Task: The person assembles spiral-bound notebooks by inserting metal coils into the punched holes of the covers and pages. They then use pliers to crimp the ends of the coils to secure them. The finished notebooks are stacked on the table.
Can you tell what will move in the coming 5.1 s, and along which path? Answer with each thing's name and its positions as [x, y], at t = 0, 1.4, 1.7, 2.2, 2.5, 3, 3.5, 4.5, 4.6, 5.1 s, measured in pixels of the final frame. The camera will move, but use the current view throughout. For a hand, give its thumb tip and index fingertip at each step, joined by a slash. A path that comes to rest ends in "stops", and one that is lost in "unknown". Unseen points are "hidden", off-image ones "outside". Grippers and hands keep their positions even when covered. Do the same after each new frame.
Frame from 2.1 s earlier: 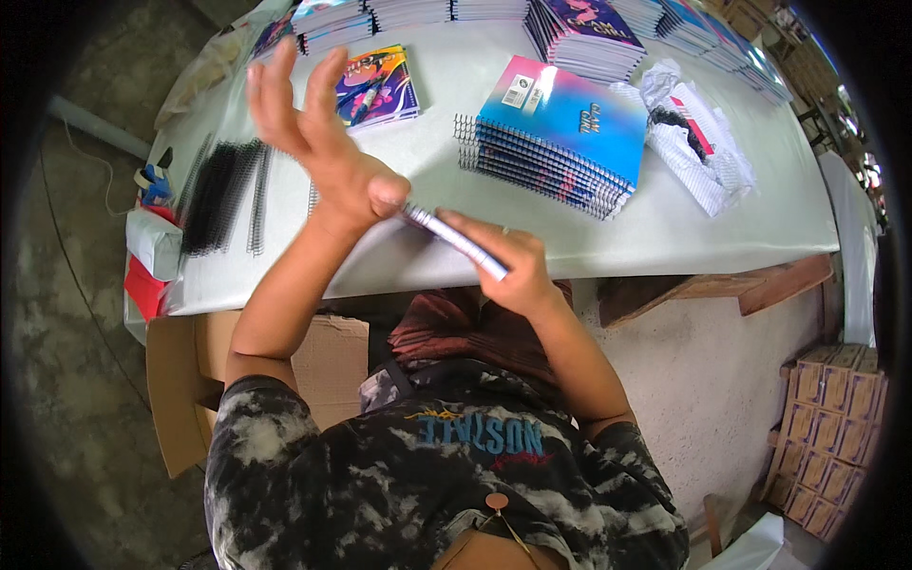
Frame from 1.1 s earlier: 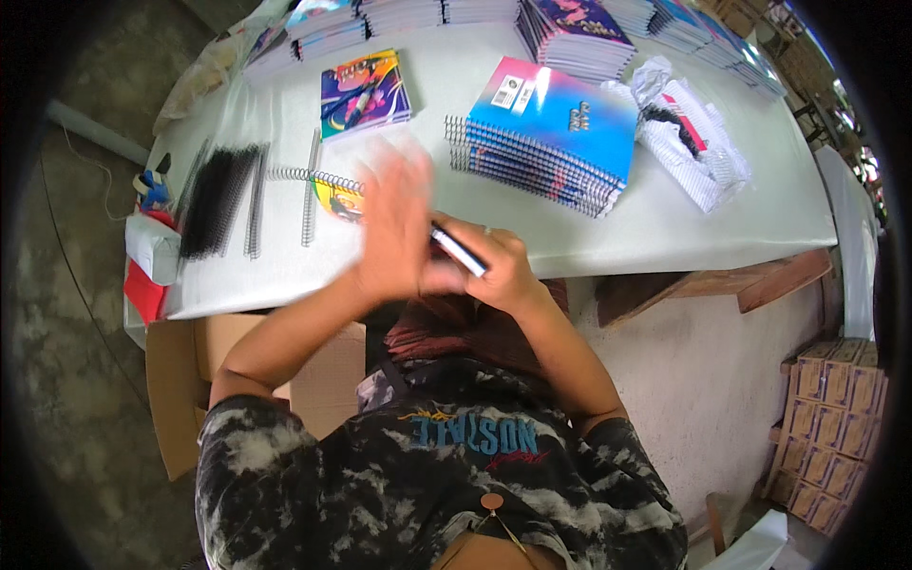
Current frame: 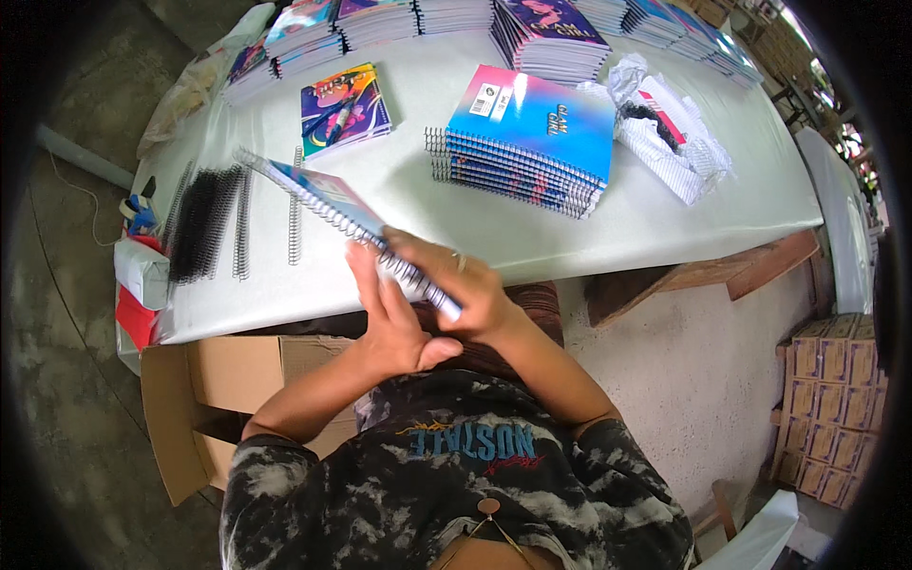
blue and pink spiral notebook: [356, 221] [457, 308] [477, 300] [487, 296] [476, 283] [556, 116] [537, 111] [526, 133] stops
left hand: [456, 351]/[380, 268] [436, 274]/[443, 264] [450, 256]/[458, 241] [459, 248]/[471, 233] [454, 254]/[457, 240] [480, 84]/[460, 56] [453, 106]/[448, 128] [412, 116]/[404, 104] [370, 131]/[368, 111] [358, 141]/[360, 126]
right hand: [416, 293]/[398, 240] [449, 271]/[461, 265] [471, 255]/[481, 251] [481, 256]/[487, 248] [470, 266]/[481, 248] [696, 176]/[717, 146] [594, 154]/[607, 147] [625, 185]/[628, 175] [646, 200]/[667, 193] [538, 251]/[559, 210]

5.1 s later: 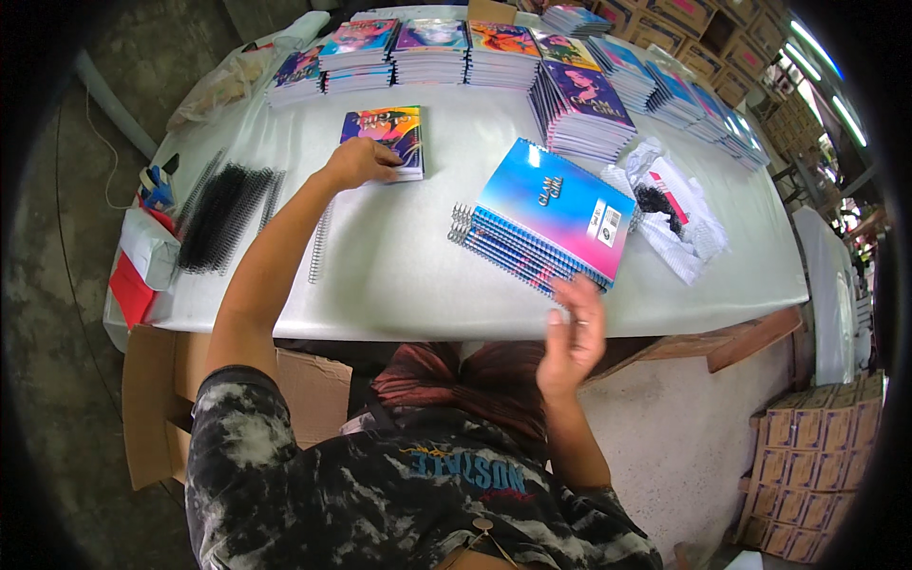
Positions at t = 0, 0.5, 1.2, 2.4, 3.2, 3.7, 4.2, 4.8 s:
blue and pink spiral notebook: [556, 205] [556, 205] [556, 205] [555, 204] [519, 222] stops
stack of blue and pink spiral notebooks: [544, 221] [544, 221] [544, 221] [546, 222] [525, 264] stops
blue-handled pliers: [370, 150] [370, 150] [370, 150] [370, 150] [354, 152] [434, 305] [443, 305] [445, 305]
left hand: [391, 177]/[395, 162] [388, 177]/[394, 162] [394, 181]/[395, 159] [492, 162]/[507, 186] [366, 148]/[351, 145] [431, 293]/[464, 298] [439, 285]/[470, 297] [437, 277]/[478, 302]
right hand: [549, 313]/[573, 280] [476, 311]/[474, 284] [478, 311]/[476, 286] [634, 249]/[604, 239] [513, 238]/[528, 178] [450, 261]/[449, 244] [439, 260]/[447, 245] [444, 254]/[442, 245]

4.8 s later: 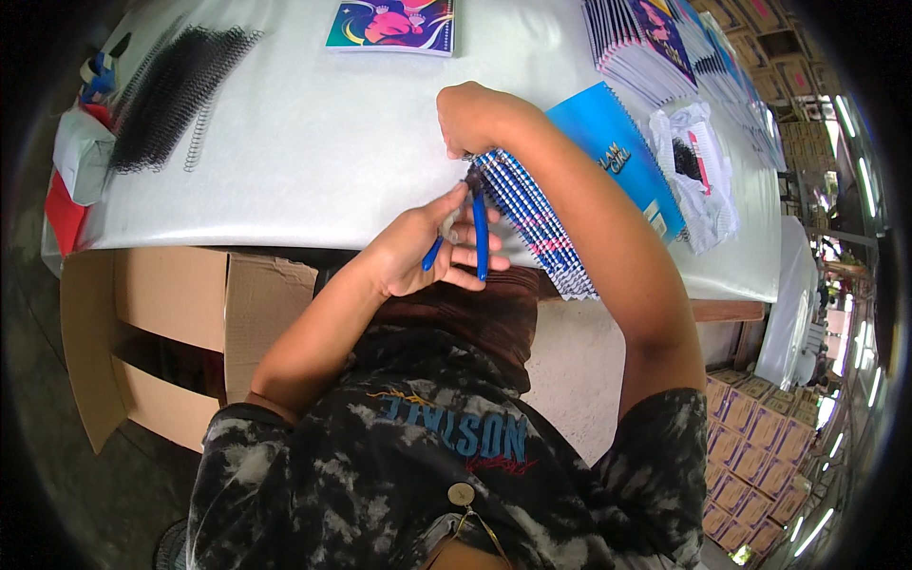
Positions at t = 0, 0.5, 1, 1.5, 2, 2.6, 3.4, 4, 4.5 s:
blue-handled pliers: [463, 221] [466, 218] [476, 210] [486, 207] [508, 209] [540, 214] [498, 245] [537, 211] [508, 209]
bunch of black coil offcuts: hidden hidden hidden [471, 145] [479, 140] [480, 129] hidden hidden hidden
left hand: [456, 182]/[499, 221] [458, 178]/[495, 218] [466, 171]/[502, 213] [457, 167]/[505, 212] [453, 168]/[501, 215] [482, 159]/[518, 212] [442, 198]/[486, 223] [466, 163]/[505, 217] [472, 175]/[484, 207]
right hand: [458, 151]/[457, 139] [459, 150]/[457, 138] [471, 141]/[477, 131] [459, 144]/[467, 132] [455, 140]/[462, 127] [451, 123]/[462, 114] [713, 115]/[729, 112] [522, 166]/[506, 129] [520, 167]/[511, 136]

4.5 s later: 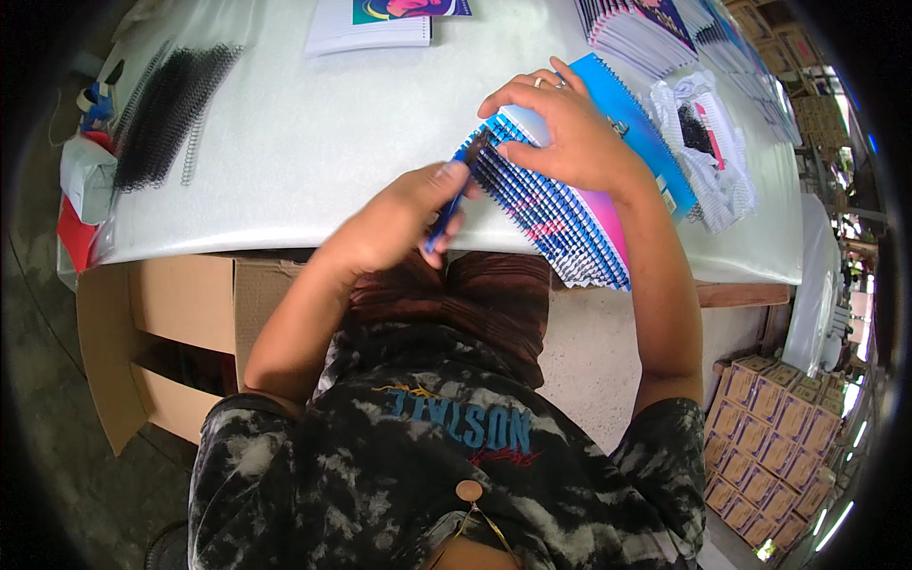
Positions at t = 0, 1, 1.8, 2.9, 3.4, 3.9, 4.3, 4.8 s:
blue and pink spiral notebook: [616, 142] [616, 142] [616, 142] [616, 142] [616, 142] [588, 162] [566, 140] [577, 150]
stack of blue and pink spiral notebooks: [573, 185] [573, 185] [573, 185] [573, 185] [573, 185] [575, 173] [559, 155] [566, 165]
blue-handled pliers: [456, 188] [442, 192] [446, 175] [422, 205] [407, 203] [493, 109] [488, 4] [483, 78]
left hand: [451, 161]/[471, 194] [427, 145]/[484, 197] [455, 174]/[437, 200] [434, 164]/[454, 213] [443, 185]/[416, 209] [522, 114]/[504, 131] [509, 15]/[483, 31] [495, 70]/[508, 98]
right hand: [505, 149]/[491, 117] [506, 153]/[492, 112] [501, 155]/[492, 88] [487, 146]/[468, 72] [487, 139]/[496, 35] [644, 148]/[608, 159] [658, 172]/[628, 178] [649, 216]/[623, 190]

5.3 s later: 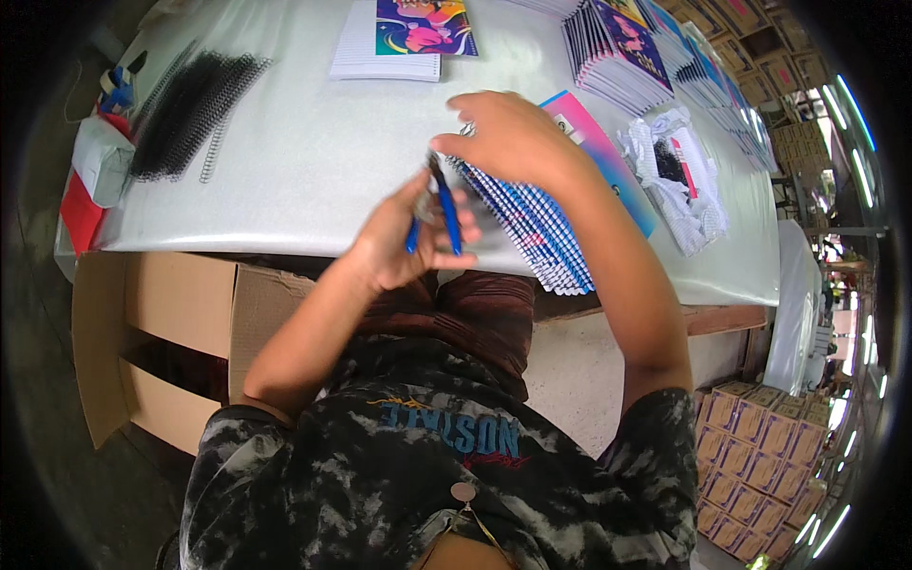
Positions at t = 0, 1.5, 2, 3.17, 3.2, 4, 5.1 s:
blue-handled pliers: [435, 207] [462, 231] [460, 228] [465, 217] [464, 218] [469, 206] [482, 200]
left hand: [420, 164]/[463, 192] [455, 195]/[490, 230] [455, 192]/[482, 232] [457, 180]/[486, 223] [458, 180]/[486, 224] [465, 164]/[493, 213] [474, 152]/[511, 204]
right hand: [458, 150]/[473, 113] [466, 167]/[460, 159] [466, 164]/[461, 155] [466, 158]/[475, 146] [465, 158]/[475, 146] [457, 142]/[465, 133] [447, 127]/[457, 121]

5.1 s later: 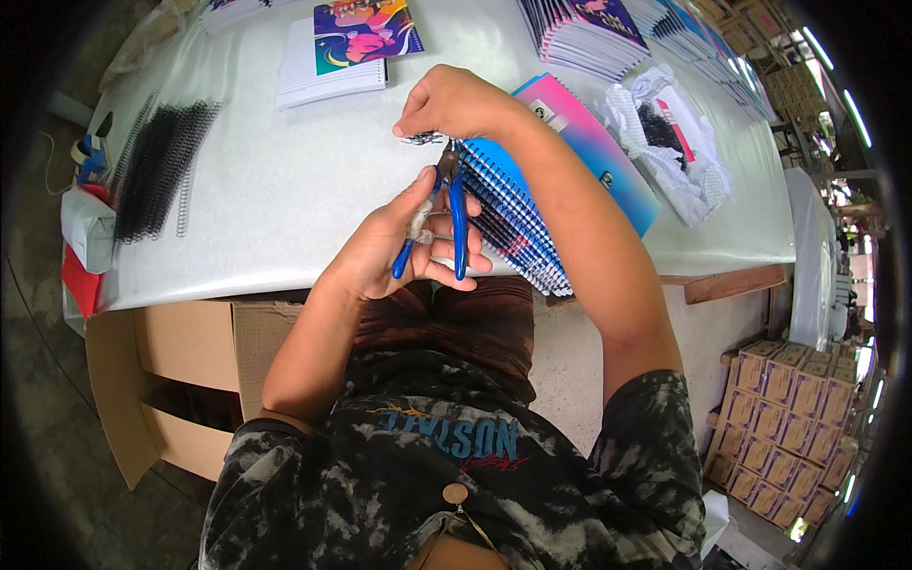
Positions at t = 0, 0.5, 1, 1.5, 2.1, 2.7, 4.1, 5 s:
blue-handled pliers: [440, 211] [425, 213] [406, 236] [428, 210] [433, 205] [434, 198] [410, 224] [408, 224]
bunch of black coil offcuts: [423, 138] [443, 85] hidden hidden hidden hidden hidden hidden
left hand: [421, 162]/[475, 208] [405, 172]/[455, 210] [391, 200]/[443, 223] [406, 167]/[470, 205] [413, 159]/[473, 206] [444, 195]/[444, 221] [405, 182]/[451, 224] [404, 190]/[440, 230]
right hand: [399, 136]/[413, 126] [419, 67]/[431, 63] [608, 60]/[614, 37] [472, 165]/[442, 136] [472, 162]/[444, 136] [473, 171]/[445, 139] [472, 180]/[445, 126] [467, 181]/[445, 100]

